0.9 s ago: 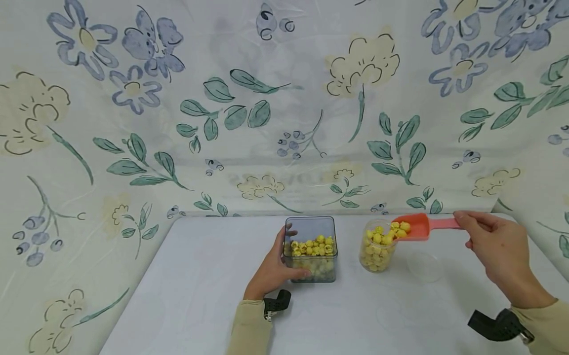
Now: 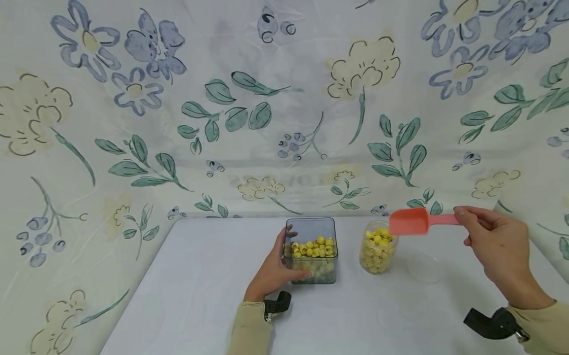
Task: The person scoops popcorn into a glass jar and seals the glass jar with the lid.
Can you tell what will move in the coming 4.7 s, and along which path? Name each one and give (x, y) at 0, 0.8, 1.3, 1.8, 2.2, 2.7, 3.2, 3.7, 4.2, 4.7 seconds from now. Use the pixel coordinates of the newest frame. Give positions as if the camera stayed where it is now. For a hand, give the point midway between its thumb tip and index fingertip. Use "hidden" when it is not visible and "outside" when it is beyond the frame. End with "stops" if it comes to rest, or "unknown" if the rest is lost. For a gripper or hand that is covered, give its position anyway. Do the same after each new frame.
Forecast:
pink plastic scoop: (419, 222) (379, 223) (354, 228) (334, 229) (324, 234) (320, 239) (319, 243) (318, 243) (322, 241) (324, 243)
right hand: (441, 207) (400, 207) (372, 210) (349, 215) (334, 222) (324, 226) (316, 229) (310, 233) (318, 235) (320, 239)

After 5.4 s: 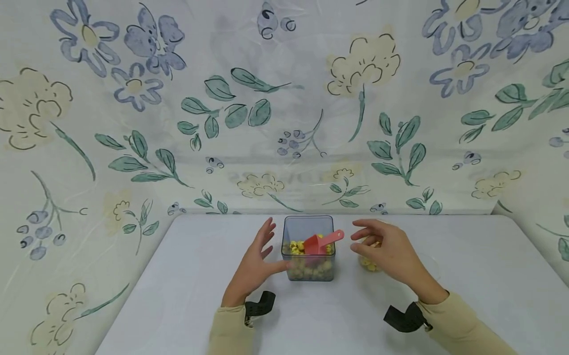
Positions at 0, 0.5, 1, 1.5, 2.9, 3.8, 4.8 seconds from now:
clear round jar lid: hidden hidden hidden hidden (420, 264) (417, 261) (425, 228)
left hand: (268, 236) (263, 222) (296, 222) (338, 232) (357, 245) stops
right hand: (336, 233) (362, 233) (385, 235) (391, 238) (396, 262) (397, 258) (403, 221)

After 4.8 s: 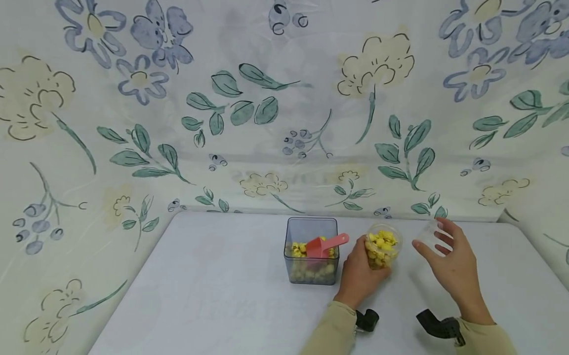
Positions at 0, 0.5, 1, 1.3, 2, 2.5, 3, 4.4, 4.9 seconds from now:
clear round jar lid: (432, 235) (423, 221) (404, 221) (390, 227) (384, 236) stops
right hand: (410, 226) (407, 215) (384, 217) (374, 226) (366, 242) (368, 246) (366, 242) (370, 230) (366, 232)

